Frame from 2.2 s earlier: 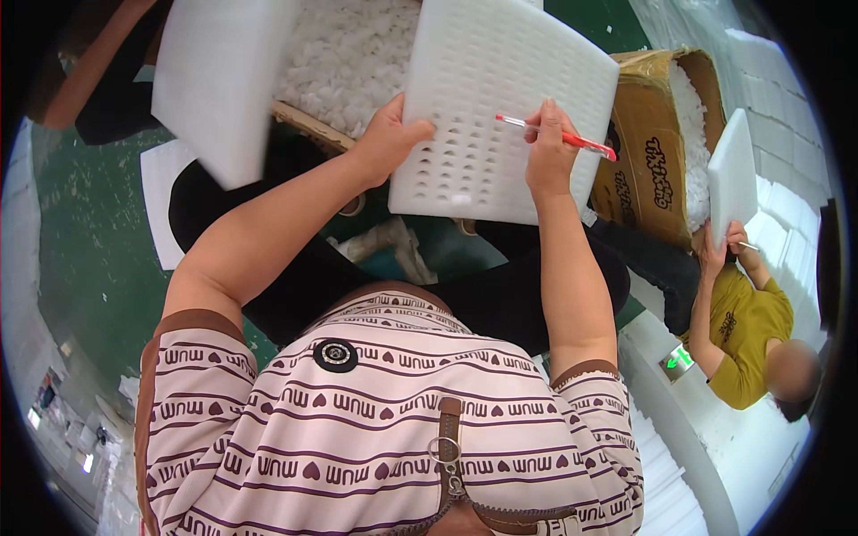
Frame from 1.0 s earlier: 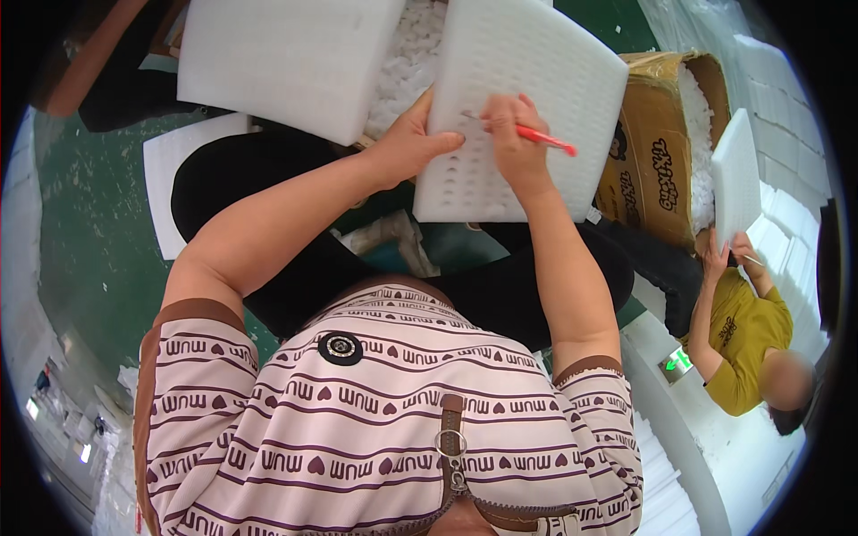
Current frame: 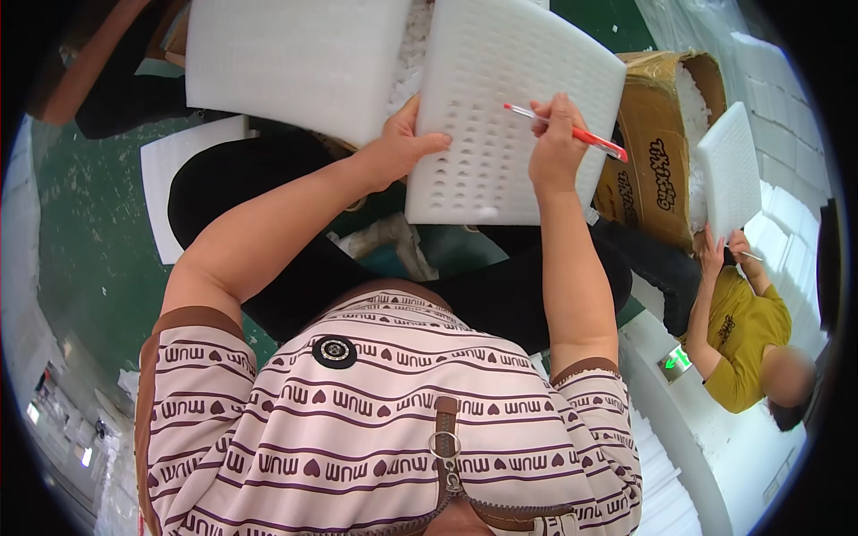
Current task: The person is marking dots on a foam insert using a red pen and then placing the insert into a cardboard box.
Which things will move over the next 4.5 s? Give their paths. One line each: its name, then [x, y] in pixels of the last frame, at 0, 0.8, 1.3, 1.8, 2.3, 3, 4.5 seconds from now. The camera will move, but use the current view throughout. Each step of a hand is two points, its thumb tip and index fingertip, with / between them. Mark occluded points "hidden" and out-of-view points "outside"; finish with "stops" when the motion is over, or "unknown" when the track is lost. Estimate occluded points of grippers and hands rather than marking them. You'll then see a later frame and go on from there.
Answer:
red pen: [567, 129] [545, 133] [569, 130] [576, 130] [551, 122] [536, 121] [506, 147]
left hand: [446, 143]/[448, 98] [443, 144]/[452, 103] [429, 137]/[440, 101] [426, 136]/[437, 100] [431, 140]/[443, 100] [443, 130]/[451, 106] [451, 108]/[455, 106]
right hand: [556, 96]/[534, 113] [525, 104]/[521, 123] [556, 103]/[541, 120] [568, 103]/[551, 121] [533, 94]/[521, 106] [513, 89]/[506, 104] [486, 110]/[478, 129]

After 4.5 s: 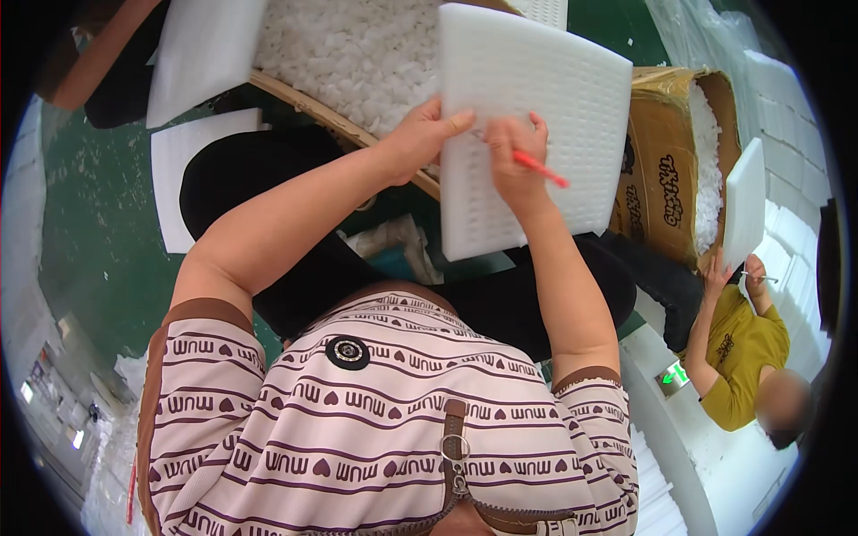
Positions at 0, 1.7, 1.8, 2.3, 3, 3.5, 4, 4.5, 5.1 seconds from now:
white perforated foam insert: [534, 123] [528, 129] [528, 130] [532, 128] [538, 136] [517, 134] [534, 136] [517, 124] [505, 117]
red pen: [520, 157] [569, 137] [573, 139] [563, 141] [529, 144] [593, 150] [514, 233] [608, 264] [638, 241]
left hand: [468, 115]/[472, 113] [467, 135]/[470, 109] [464, 134]/[468, 108] [463, 137]/[469, 108] [469, 142]/[477, 106] [432, 108]/[441, 104] [441, 83]/[437, 83] [439, 75]/[441, 74] [419, 76]/[425, 72]
right hand: [502, 118]/[494, 137] [546, 105]/[536, 122] [558, 107]/[543, 122] [538, 107]/[524, 123] [517, 108]/[505, 121] [588, 122]/[569, 130] [490, 238]/[486, 255] [601, 240]/[581, 233] [648, 219]/[641, 208]

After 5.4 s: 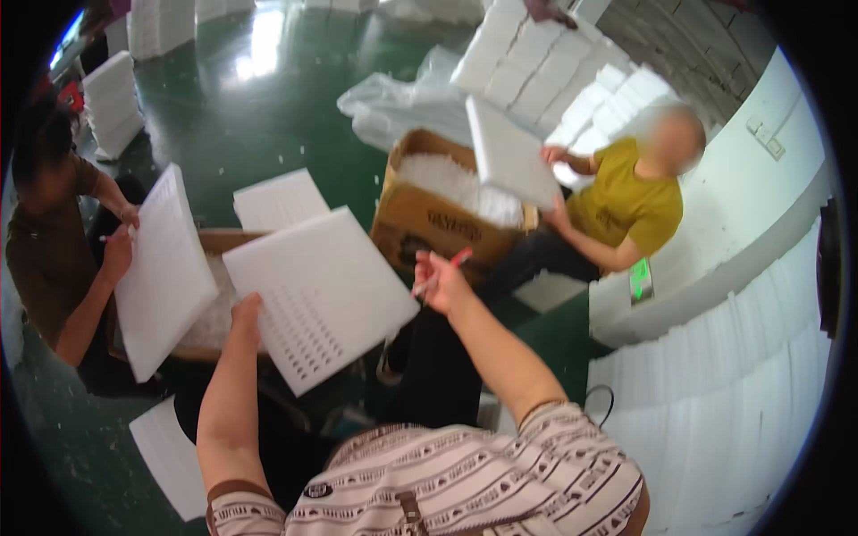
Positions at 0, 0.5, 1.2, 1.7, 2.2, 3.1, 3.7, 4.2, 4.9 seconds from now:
white perforated foam insert: [322, 295] [329, 295] [321, 298] [319, 300] [317, 299] [315, 293] [316, 288] [330, 289] [340, 297]
red pen: [442, 272] [444, 267] [337, 261] [340, 260] [333, 262] [333, 272] [318, 270] [311, 258] [331, 249]
left hand: [256, 304]/[262, 305] [267, 296]/[275, 293] [275, 312]/[279, 304] [276, 311]/[277, 302] [276, 310]/[277, 302] [275, 306]/[275, 297] [283, 301]/[282, 290] [278, 310]/[278, 299] [274, 310]/[284, 310]
right hand: [432, 255]/[419, 256] [437, 242]/[415, 255] [324, 247]/[319, 274] [319, 254]/[322, 276] [311, 257]/[314, 276] [308, 270]/[316, 282] [293, 268]/[299, 283] [294, 249]/[285, 251] [305, 241]/[309, 247]

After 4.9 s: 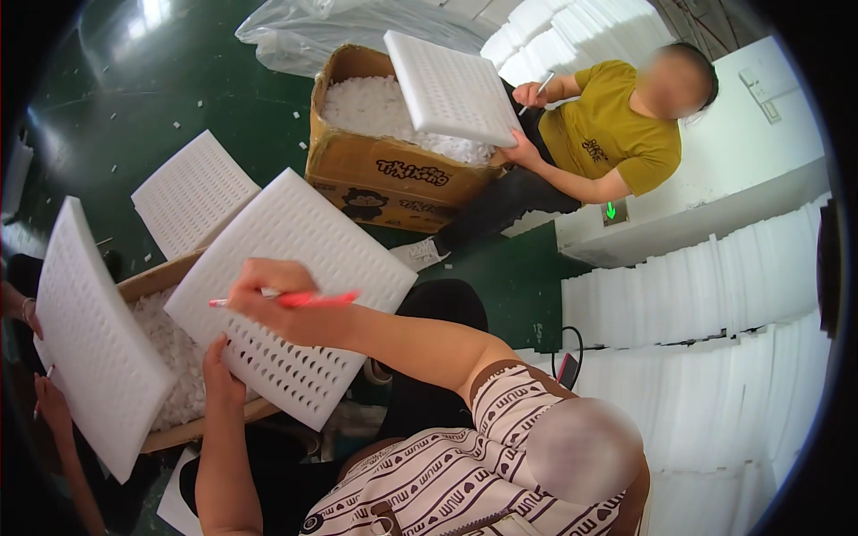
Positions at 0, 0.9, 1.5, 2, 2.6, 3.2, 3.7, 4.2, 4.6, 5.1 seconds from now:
white perforated foam insert: [294, 289] [292, 291] [289, 285] [277, 278] [272, 279] [276, 282] [269, 293] [261, 293] [273, 268] [284, 280]
red pen: [284, 300] [270, 331] [260, 315] [260, 315] [266, 319] [264, 323] [313, 239] [309, 259] [288, 310] [278, 314]
left hand: [224, 338]/[234, 327] [215, 337]/[228, 328] [216, 331]/[228, 324] [205, 326]/[219, 314] [205, 327]/[211, 315] [204, 327]/[207, 318] [213, 319]/[221, 314] [296, 359]/[266, 330] [303, 385]/[295, 358] [283, 363]/[270, 337]
right hand: [241, 302]/[250, 309] [237, 328]/[246, 316] [250, 316]/[257, 310] [253, 316]/[256, 311] [267, 320]/[265, 317] [263, 321]/[262, 319] [288, 235]/[279, 234] [286, 262]/[275, 260] [284, 303]/[266, 290] [277, 309]/[264, 300]

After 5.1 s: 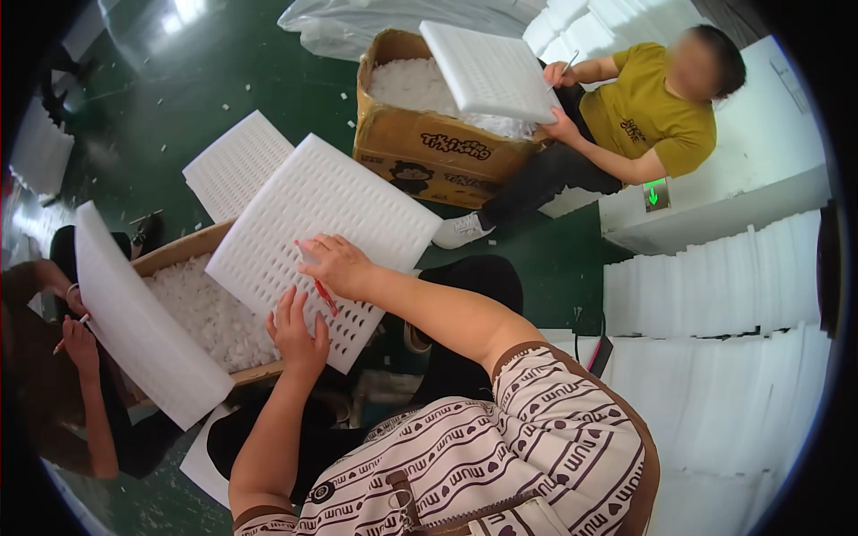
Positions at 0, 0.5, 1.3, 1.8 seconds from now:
left hand: [317, 323]/[306, 298] [323, 311]/[313, 294] [283, 472]/[283, 453] [316, 468]/[316, 454]
right hand: [315, 274]/[303, 265] [329, 270]/[321, 263] [334, 252]/[314, 247] [397, 268]/[385, 268]

